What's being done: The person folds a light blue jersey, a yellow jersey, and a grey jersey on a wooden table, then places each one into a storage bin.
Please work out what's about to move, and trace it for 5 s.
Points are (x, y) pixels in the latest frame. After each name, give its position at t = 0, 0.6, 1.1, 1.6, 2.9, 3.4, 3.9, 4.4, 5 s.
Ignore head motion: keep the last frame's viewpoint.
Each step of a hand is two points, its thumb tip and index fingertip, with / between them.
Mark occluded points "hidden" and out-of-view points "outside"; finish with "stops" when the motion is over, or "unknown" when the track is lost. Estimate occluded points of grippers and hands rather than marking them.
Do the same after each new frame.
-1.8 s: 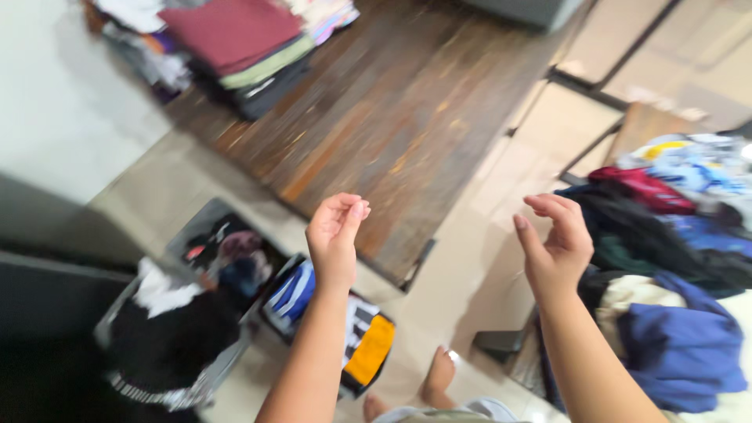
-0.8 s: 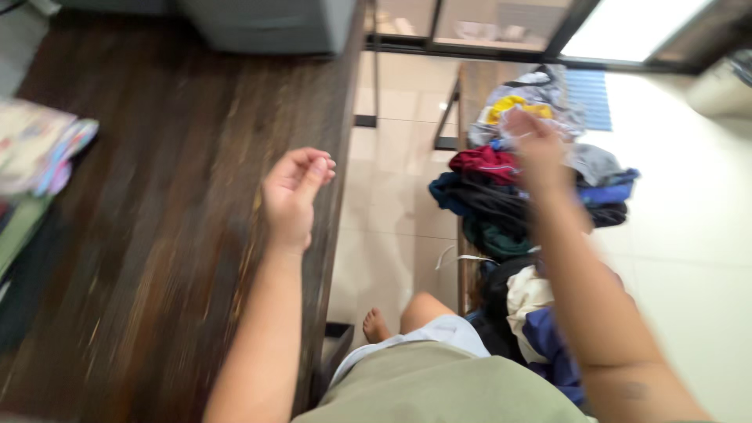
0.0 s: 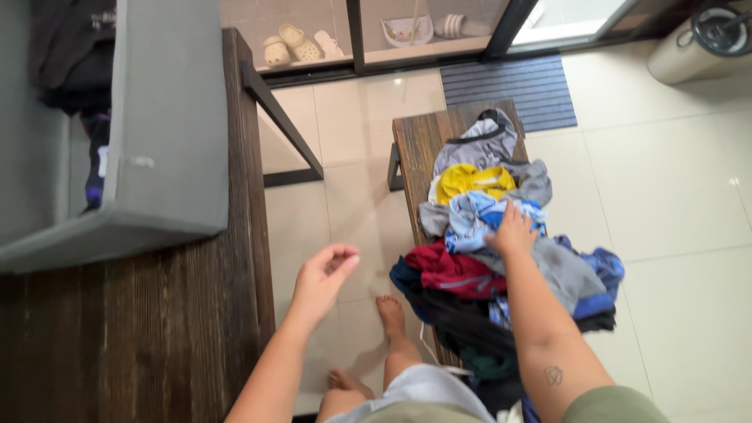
light blue jersey with wave print: (484, 220) (535, 179) (341, 256) outside outside outside outside outside outside
left hand: (354, 262)/(355, 256) (391, 243)/(385, 221) (350, 275)/(316, 224) outside outside outside outside outside outside
right hand: (488, 237)/(510, 198) (582, 159)/(575, 147) (349, 256)/(316, 206) outside outside outside outside (363, 363)/(366, 342) outside

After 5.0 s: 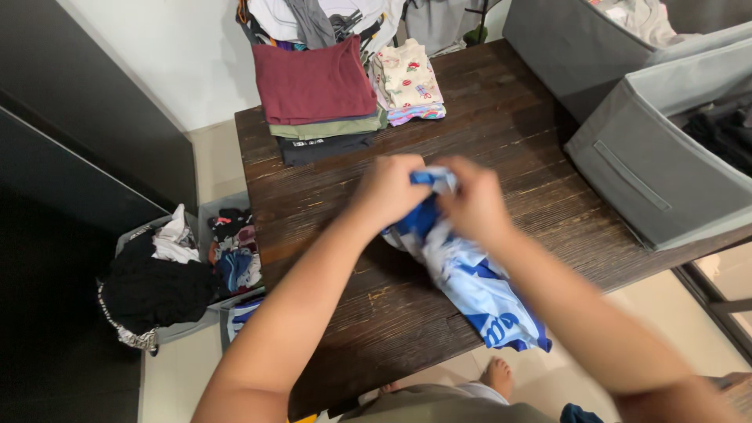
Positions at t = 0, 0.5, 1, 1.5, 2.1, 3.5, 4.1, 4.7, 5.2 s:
light blue jersey with wave print: (464, 268) (504, 99) (466, 80) (443, 218) (180, 271) (388, 228) (405, 243) (415, 232) (416, 225)
left hand: (430, 184)/(423, 178) (369, 105)/(359, 88) (295, 90)/(282, 55) (302, 299)/(302, 284) outside (554, 290)/(561, 284) (459, 286)/(459, 274) (397, 364)/(394, 346) (379, 317)/(379, 306)
right hand: (446, 192)/(433, 165) outside (659, 74)/(646, 64) (545, 156)/(526, 152) (241, 125)/(233, 115) (443, 85)/(444, 81) (529, 234)/(523, 212) (534, 308)/(528, 301) (581, 292)/(572, 288)

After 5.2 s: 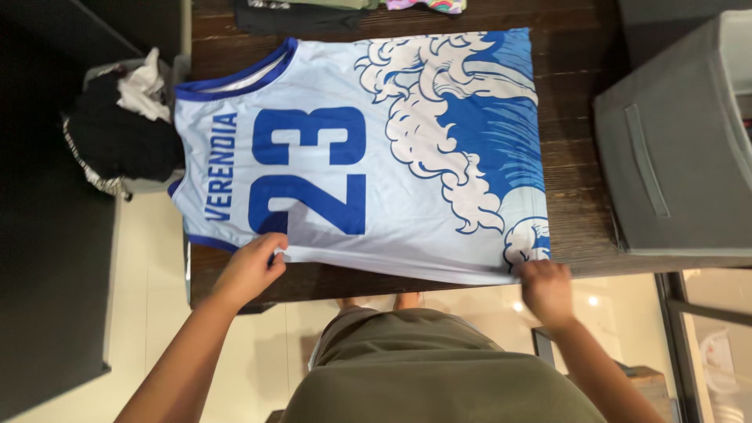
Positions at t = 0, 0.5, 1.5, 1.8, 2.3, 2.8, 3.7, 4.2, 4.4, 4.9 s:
light blue jersey with wave print: (376, 159) (365, 151) (369, 134) (368, 140) (355, 135) (359, 138) (377, 149) (383, 149) (381, 134) (356, 170)
left hand: (282, 255)/(285, 244) (284, 167)/(285, 152) (179, 225)/(175, 199) (176, 235)/(170, 211) (173, 192)/(180, 186) (188, 212)/(180, 197) (305, 100)/(301, 88) (312, 78)/(306, 63) (296, 83)/(294, 70) (282, 177)/(284, 169)
right hand: (528, 281)/(520, 275) (544, 184)/(544, 178) (516, 185)/(530, 198) (522, 194)/(537, 200) (312, 203)/(310, 189) (374, 185)/(373, 178) (504, 102)/(499, 92) (512, 54)/(504, 45) (535, 67)/(536, 60) (532, 191)/(532, 181)

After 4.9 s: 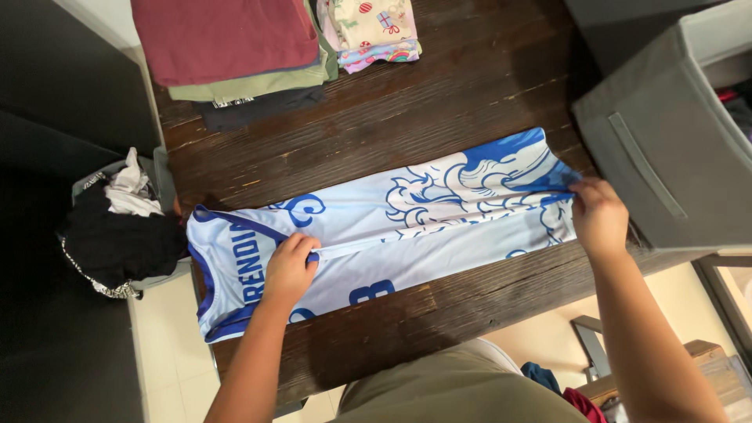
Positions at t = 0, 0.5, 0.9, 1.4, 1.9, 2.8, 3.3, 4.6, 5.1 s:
light blue jersey with wave print: (388, 229) (408, 229) (389, 233) (379, 228) (399, 224) (370, 230) (389, 226) (390, 225) (346, 234)
left hand: (317, 256)/(317, 248) (337, 262)/(337, 250) (341, 271)/(352, 265) (334, 275)/(328, 262) (201, 224)/(202, 207) (207, 230)/(200, 217) (332, 271)/(340, 262) (421, 213)/(415, 195) (360, 198)/(376, 195)
right hand: (575, 201)/(572, 192) (528, 216)/(521, 209) (516, 164)/(519, 147) (499, 146)/(523, 118) (327, 274)/(305, 261) (375, 282)/(361, 262) (566, 205)/(561, 193) (543, 172)/(534, 164) (379, 234)/(384, 199)

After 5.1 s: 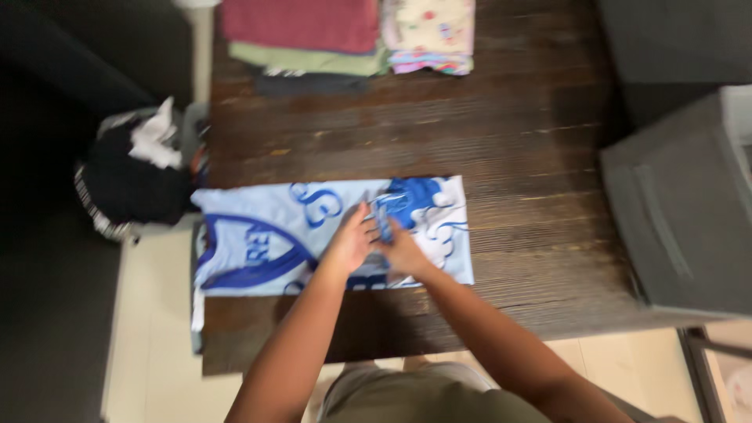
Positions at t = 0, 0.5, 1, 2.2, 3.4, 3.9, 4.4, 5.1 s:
light blue jersey with wave print: (341, 235) (335, 239) (372, 232) (370, 242) (317, 231) (323, 234) (335, 233) (339, 228)
left hand: (362, 204)/(378, 207) (384, 239)/(372, 210) (422, 231)/(413, 201) (437, 229)/(437, 219) (350, 244)/(358, 230) (349, 244)/(348, 216) (370, 232)/(374, 215) (451, 208)/(451, 179)
right hand: (372, 244)/(385, 212) (378, 278)/(374, 258) (532, 235)/(531, 227) (547, 228)/(550, 207) (431, 220)/(426, 213) (415, 207)/(425, 188) (453, 242)/(455, 236) (466, 259)/(473, 268)

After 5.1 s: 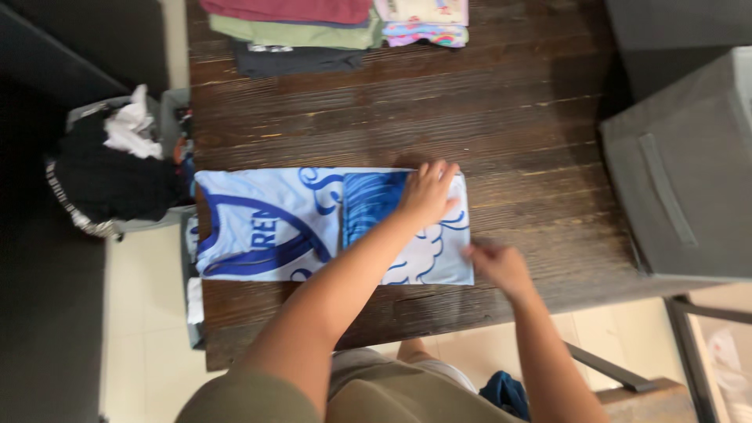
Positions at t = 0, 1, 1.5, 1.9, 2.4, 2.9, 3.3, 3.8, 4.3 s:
light blue jersey with wave print: (337, 226) (310, 230) (308, 227) (302, 226) (276, 227) (226, 232) (267, 263) (278, 265) (283, 264)
left hand: (455, 200)/(455, 170) (253, 197)/(297, 196) (267, 234)/(276, 217) (295, 251)/(290, 224) (283, 217)/(309, 204) (177, 195)/(218, 175) (217, 238)/(230, 223) (254, 219)/(235, 192) (244, 259)/(231, 254)
right hand: (469, 252)/(476, 260) (297, 215)/(328, 178) (372, 231)/(375, 215) (365, 217)/(377, 207) (272, 257)/(274, 232) (256, 281)/(240, 279) (350, 279)/(327, 274) (345, 216)/(349, 208) (351, 250)/(375, 237)

